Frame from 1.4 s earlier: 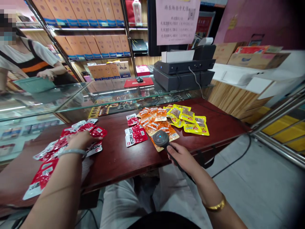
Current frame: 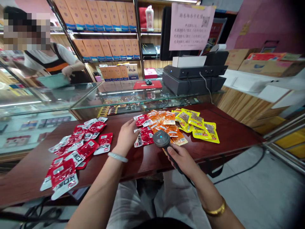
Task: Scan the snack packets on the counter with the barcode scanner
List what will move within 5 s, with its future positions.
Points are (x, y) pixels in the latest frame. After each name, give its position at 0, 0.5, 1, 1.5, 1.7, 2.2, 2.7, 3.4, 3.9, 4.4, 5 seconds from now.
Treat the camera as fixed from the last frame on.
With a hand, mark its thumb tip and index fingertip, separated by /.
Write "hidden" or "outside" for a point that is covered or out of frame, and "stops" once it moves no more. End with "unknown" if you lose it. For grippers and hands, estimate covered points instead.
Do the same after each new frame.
black handheld barcode scanner: (163, 141) (158, 143) (156, 141) (150, 137) (151, 137) (150, 141) (150, 145) (153, 144) (144, 141) (152, 137) (151, 140)
red and white snack packet: (104, 143) (112, 138) (120, 140) (137, 134) (138, 133) (140, 136) (140, 136) (140, 136) hidden hidden hidden
red and white snack packet: (64, 179) (64, 179) (64, 179) (64, 179) (64, 179) (64, 179) (59, 174) (100, 156) (127, 143) (139, 141) (137, 140)
red and white snack packet: (86, 150) (86, 150) (86, 150) (86, 150) (86, 150) (86, 150) (86, 150) (86, 150) (86, 150) (86, 150) (118, 144)
left hand: (139, 129)/(137, 120) (116, 141)/(112, 131) (125, 139)/(117, 137) (136, 136)/(136, 129) (137, 136)/(137, 129) (124, 140)/(114, 131) (85, 169)/(59, 167) (105, 157)/(91, 159) (131, 146)/(123, 143) (136, 133)/(127, 121) (120, 140)/(112, 136)
right hand: (167, 147)/(166, 153) (163, 150)/(163, 155) (161, 148)/(162, 153) (156, 142)/(157, 150) (157, 142)/(158, 150) (154, 147)/(157, 153) (155, 151)/(155, 154) (157, 151)/(158, 155) (150, 147)/(151, 153) (156, 142)/(157, 148) (156, 147)/(157, 153)

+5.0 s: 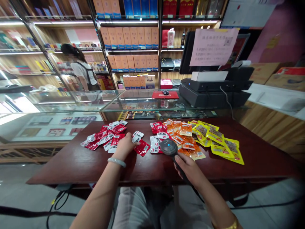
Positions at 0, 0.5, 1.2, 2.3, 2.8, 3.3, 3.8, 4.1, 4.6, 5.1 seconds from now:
black handheld barcode scanner: (170, 148) (167, 147) (165, 146) (169, 145) (157, 145) (166, 143) (170, 142) (172, 142) (147, 137) (134, 126)
red and white snack packet: (141, 147) (154, 141) hidden hidden hidden hidden hidden hidden hidden hidden
red and white snack packet: (137, 136) (137, 136) (137, 137) hidden (154, 127) hidden hidden hidden hidden hidden
red and white snack packet: (114, 143) (114, 143) (114, 143) (114, 143) (115, 144) (150, 139) (154, 138) (160, 137) (164, 133) hidden
left hand: (139, 143)/(132, 138) (144, 134)/(140, 131) (136, 143)/(130, 139) unknown
right hand: (175, 155)/(175, 162) (172, 154)/(171, 160) (169, 153)/(168, 157) (173, 151)/(174, 159) (161, 151)/(162, 156) (170, 149)/(170, 155) (175, 148)/(175, 155) (177, 147)/(177, 155) (150, 141)/(153, 149) (137, 128)/(141, 134)

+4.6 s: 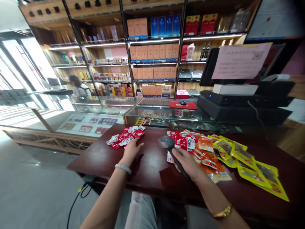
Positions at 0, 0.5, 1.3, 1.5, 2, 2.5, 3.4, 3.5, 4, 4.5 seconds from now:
black handheld barcode scanner: (168, 144) (155, 131) (159, 135) (158, 135) (157, 137) (158, 136) (159, 135) (159, 135) (162, 132) (162, 131)
red and white snack packet: hidden (137, 130) (146, 132) (146, 132) (139, 132) (142, 132) (144, 131) (145, 130) (148, 129) (162, 146)
left hand: (142, 143)/(139, 138) (138, 139)/(138, 129) (142, 130)/(140, 129) (144, 130)/(142, 129) (139, 134)/(133, 129) (140, 134)/(138, 131) (144, 132)/(138, 129) (143, 130)/(138, 127) (146, 129)/(142, 126) (151, 132)/(150, 125)
right hand: (172, 148)/(173, 157) (158, 134)/(160, 140) (162, 137)/(165, 143) (163, 137)/(165, 143) (161, 138)/(165, 144) (161, 138)/(164, 144) (162, 137)/(164, 142) (163, 136)/(164, 142) (165, 133)/(168, 141) (165, 133)/(168, 141)

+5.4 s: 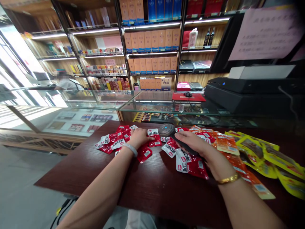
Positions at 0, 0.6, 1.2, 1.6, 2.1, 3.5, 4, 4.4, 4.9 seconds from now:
black handheld barcode scanner: (169, 131) (170, 136) (169, 136) (168, 138) (167, 138) (168, 136) (168, 135) (166, 138) (163, 140)
red and white snack packet: hidden hidden hidden (141, 140) (147, 138) (147, 138) (155, 136) hidden hidden
red and white snack packet: hidden hidden hidden hidden hidden hidden (132, 132) (135, 131) (145, 134)
right hand: (174, 133)/(179, 143) (176, 137)/(180, 145) (177, 138)/(180, 145) (176, 139)/(180, 146) (174, 140)/(177, 147) (175, 138)/(180, 146) (176, 138)/(179, 145) (172, 141)/(174, 146) (170, 143)/(172, 148)

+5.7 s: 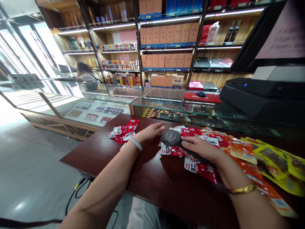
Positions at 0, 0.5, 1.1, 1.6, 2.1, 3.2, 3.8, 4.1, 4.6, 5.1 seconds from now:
black handheld barcode scanner: (173, 139) (173, 139) (176, 132) (179, 129) (170, 138) (184, 137) (154, 149) (159, 151) (171, 149) (187, 148)
red and white snack packet: (132, 125) (136, 125) (160, 134) (172, 139) hidden hidden hidden hidden hidden hidden
red and white snack packet: hidden hidden hidden (126, 145) (126, 146) (177, 153) hidden hidden hidden hidden
red and white snack packet: hidden hidden hidden hidden hidden (119, 140) (119, 140) (131, 151) (146, 146) (163, 138)
left hand: (164, 128)/(165, 124) (141, 128)/(137, 126) (161, 140)/(161, 130) (170, 136)/(172, 126) (131, 140)/(121, 140) (170, 147)/(164, 140) (143, 156)/(138, 144) (139, 146)/(133, 145) (149, 138)/(143, 133) (165, 134)/(162, 131)
right hand: (180, 142)/(180, 148) (181, 142)/(181, 148) (182, 136)/(186, 145) (187, 133)/(188, 143) (177, 144)/(179, 151) (192, 143)/(195, 155) (158, 158)/(159, 159) (164, 159)/(165, 160) (176, 156)/(177, 162) (194, 155)/(196, 166)

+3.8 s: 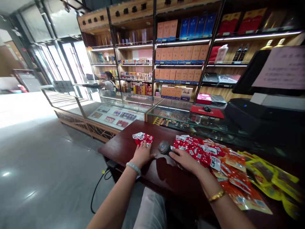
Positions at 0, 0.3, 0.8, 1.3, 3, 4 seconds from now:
black handheld barcode scanner: (165, 148) (169, 150) (177, 150) (189, 150) (183, 150) (187, 156)
red and white snack packet: (148, 139) (154, 145) (162, 144) (173, 140) hidden hidden
red and white snack packet: (138, 138) (138, 138) (138, 138) (138, 138) (138, 138) (162, 152)
left hand: (156, 154)/(151, 145) (153, 146)/(148, 144) (160, 141)/(156, 137) (173, 139)/(171, 137) (159, 140)/(153, 133) (160, 152)/(153, 146)
right hand: (168, 154)/(169, 156) (172, 155)/(172, 158) (181, 155)/(181, 160) (193, 155)/(195, 163) (186, 156)/(185, 161) (192, 164)/(189, 166)

